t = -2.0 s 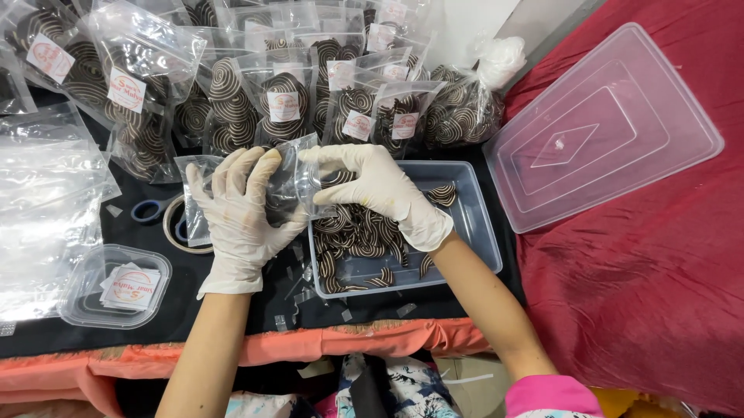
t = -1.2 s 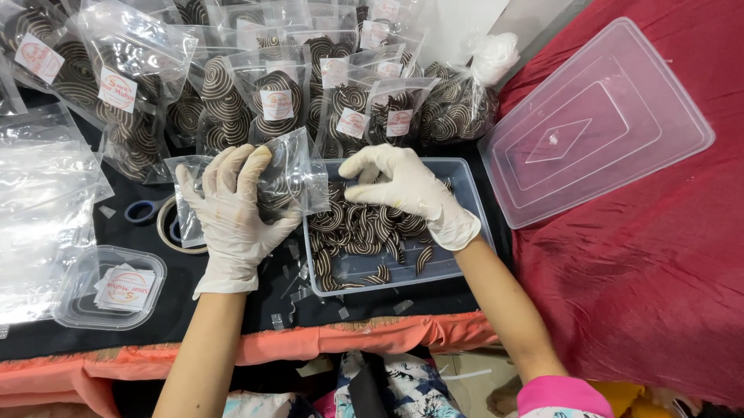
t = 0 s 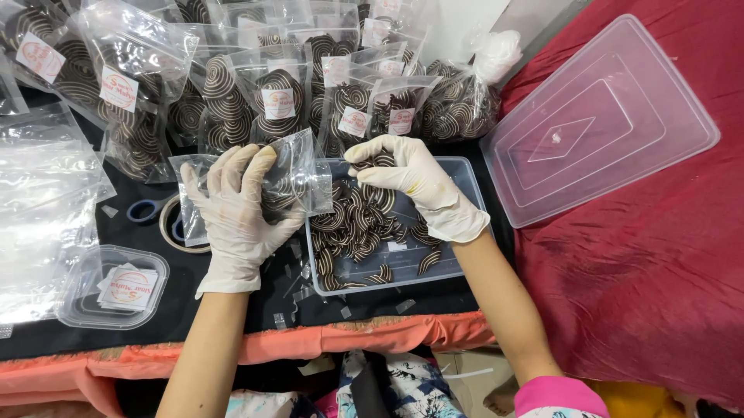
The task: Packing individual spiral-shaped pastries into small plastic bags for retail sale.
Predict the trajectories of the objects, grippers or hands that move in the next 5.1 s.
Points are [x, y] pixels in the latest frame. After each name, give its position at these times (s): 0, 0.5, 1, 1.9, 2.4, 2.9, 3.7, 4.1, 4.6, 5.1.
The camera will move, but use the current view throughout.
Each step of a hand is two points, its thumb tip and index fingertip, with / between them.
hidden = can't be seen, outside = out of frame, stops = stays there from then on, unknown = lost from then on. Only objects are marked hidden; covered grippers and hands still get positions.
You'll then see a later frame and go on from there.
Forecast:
dark spiral pastry: [372, 161] [343, 153] [343, 166] [326, 167] [324, 169] [328, 167] hidden hidden hidden hidden
left hand: [300, 204]/[271, 153] [300, 209]/[272, 152] [299, 210]/[271, 154] [300, 214]/[272, 152] [300, 219]/[273, 152] [299, 217]/[274, 153] [301, 211]/[271, 152] [302, 210]/[273, 153] [297, 206]/[263, 150] [300, 193]/[235, 154]
right hand: [356, 176]/[354, 155] [319, 160]/[326, 138] [317, 176]/[326, 155] [316, 189]/[300, 147] [315, 183]/[301, 157] [320, 179]/[310, 149] [324, 188]/[314, 120] [319, 177]/[310, 126] [338, 167]/[330, 127] [339, 261]/[314, 196]

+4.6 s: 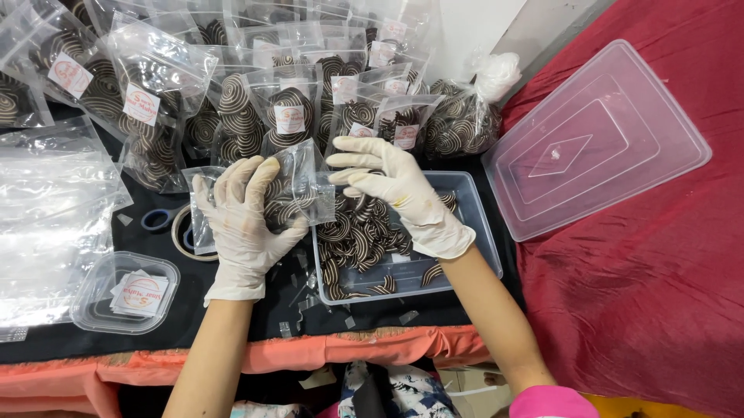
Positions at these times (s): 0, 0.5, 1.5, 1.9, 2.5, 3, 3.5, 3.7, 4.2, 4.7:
dark spiral pastry: hidden hidden [375, 187] [372, 173] [339, 185] [345, 184] [319, 202] hidden hidden hidden
dark spiral pastry: hidden hidden hidden hidden hidden hidden hidden hidden [352, 221] [365, 185]
left hand: [305, 216]/[275, 162] [309, 204]/[250, 166] [302, 202]/[271, 159] [305, 205]/[273, 161] [302, 206]/[278, 159] [303, 204]/[277, 159] [305, 205]/[281, 160] [305, 202]/[273, 158] stops
right hand: [345, 179]/[339, 142] [344, 271]/[321, 208] [365, 198]/[363, 177] [356, 181]/[352, 170] [355, 190]/[334, 172] [364, 174]/[345, 163] [348, 201]/[306, 182] [366, 193]/[330, 186] [348, 235]/[335, 205] [349, 199]/[351, 163]

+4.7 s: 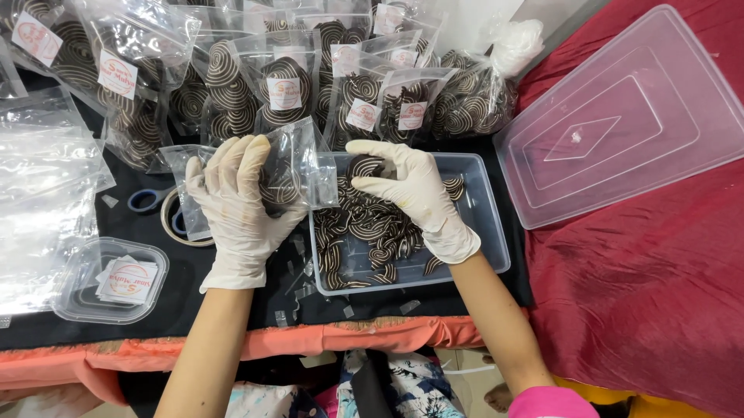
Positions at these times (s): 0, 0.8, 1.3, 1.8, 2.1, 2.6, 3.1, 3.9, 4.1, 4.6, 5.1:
dark spiral pastry: [366, 170] [317, 168] [304, 177] hidden hidden hidden hidden hidden hidden hidden hidden
dark spiral pastry: hidden hidden hidden hidden hidden [390, 195] [388, 195] [387, 189] [378, 165] [317, 170] hidden
left hand: [300, 191]/[264, 138] [302, 200]/[263, 137] [294, 200]/[256, 139] [299, 194]/[260, 139] [302, 193]/[261, 139] [303, 191]/[262, 140] [305, 195]/[266, 143] [300, 205]/[264, 143] [302, 211]/[265, 143] [303, 204]/[259, 139] [301, 201]/[254, 141]
right hand: [348, 184]/[351, 145] [312, 184]/[325, 130] [373, 255]/[351, 172] [378, 201]/[372, 169] [366, 269]/[348, 180] [364, 216]/[369, 166] [382, 200]/[374, 167] [395, 179]/[385, 163] [386, 149]/[379, 135] [311, 144]/[316, 127] [368, 199]/[358, 172]

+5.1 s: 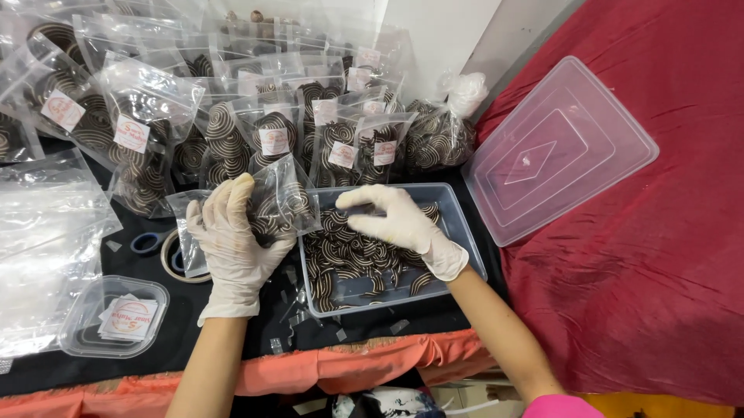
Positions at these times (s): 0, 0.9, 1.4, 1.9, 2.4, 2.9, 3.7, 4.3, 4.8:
dark spiral pastry: hidden hidden hidden [368, 237] [367, 245] [335, 198] [309, 196] [306, 201] hidden
left hand: [290, 230]/[249, 179] [288, 230]/[254, 178] [300, 226]/[259, 182] [291, 232]/[257, 177] [293, 231]/[264, 179] [294, 234]/[259, 178] [294, 228]/[257, 177] [293, 234]/[263, 177] [295, 223]/[267, 179]
right hand: [349, 223]/[339, 201] [352, 235]/[347, 194] [405, 257]/[385, 211] [351, 224]/[347, 210] [355, 237]/[348, 219] [347, 183]/[347, 170] [382, 171]/[384, 117] [317, 210]/[318, 189] [320, 229]/[287, 205]

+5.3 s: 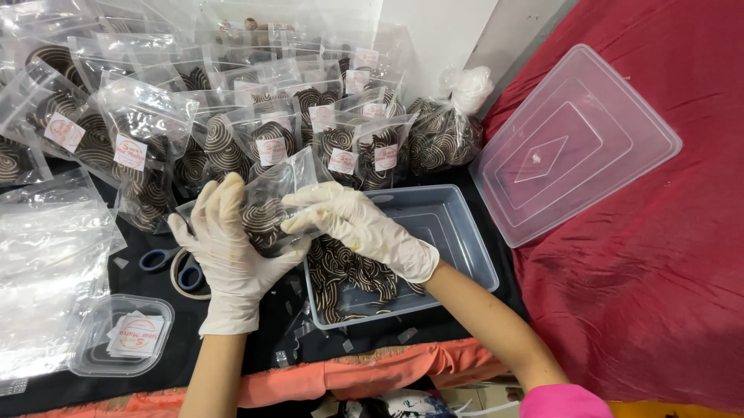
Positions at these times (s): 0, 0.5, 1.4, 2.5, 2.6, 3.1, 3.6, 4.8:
clear zip plastic bag: [253, 211] [274, 205] [277, 207] [282, 212] [283, 212] [285, 216] [282, 214] [281, 209]
dark spiral pastry: hidden hidden [350, 212] [329, 200] [319, 203] [306, 221] [292, 226] hidden
left hand: [303, 240]/[239, 181] [291, 229]/[248, 190] [288, 227]/[251, 187] [294, 234]/[260, 190] [294, 235]/[260, 190] [295, 241]/[267, 190] [294, 239]/[262, 188] [296, 231]/[260, 187]
right hand: [303, 216]/[284, 230] [333, 227]/[337, 218] [336, 219]/[330, 205] [340, 192]/[340, 181] [335, 203]/[333, 189] [328, 221]/[325, 208] [333, 219]/[308, 220] [372, 247]/[360, 224]

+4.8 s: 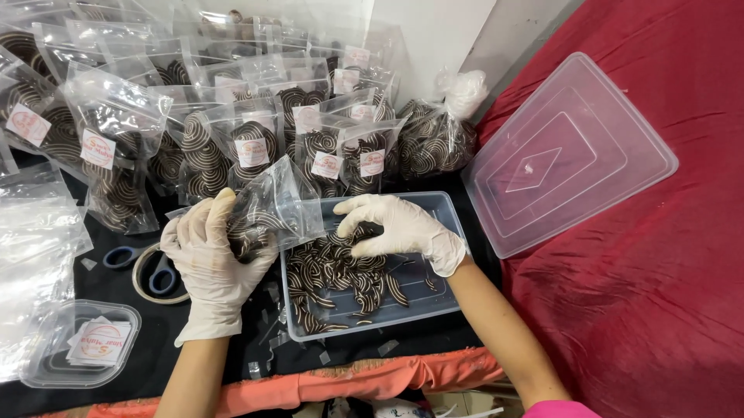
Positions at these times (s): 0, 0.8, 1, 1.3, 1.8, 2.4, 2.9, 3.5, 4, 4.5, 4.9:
dark spiral pastry: hidden hidden hidden hidden [369, 247] [380, 240] [346, 236] [262, 226] hidden hidden hidden
left hand: [272, 238]/[233, 193] [269, 235]/[231, 193] [269, 235]/[230, 193] [269, 236]/[230, 195] [270, 238]/[231, 193] [264, 242]/[227, 197] [262, 245]/[221, 199] [262, 255]/[223, 199] [267, 250]/[255, 208] [260, 239]/[244, 203] [265, 238]/[228, 195]
right hand: [352, 259]/[340, 233] [341, 243]/[338, 219] [343, 254]/[328, 218] [361, 284]/[327, 232] [368, 274]/[342, 246] [364, 258]/[358, 236] [349, 232]/[344, 210] [279, 217]/[279, 210] [284, 244]/[283, 246] [324, 231]/[328, 223] [344, 263]/[333, 241]

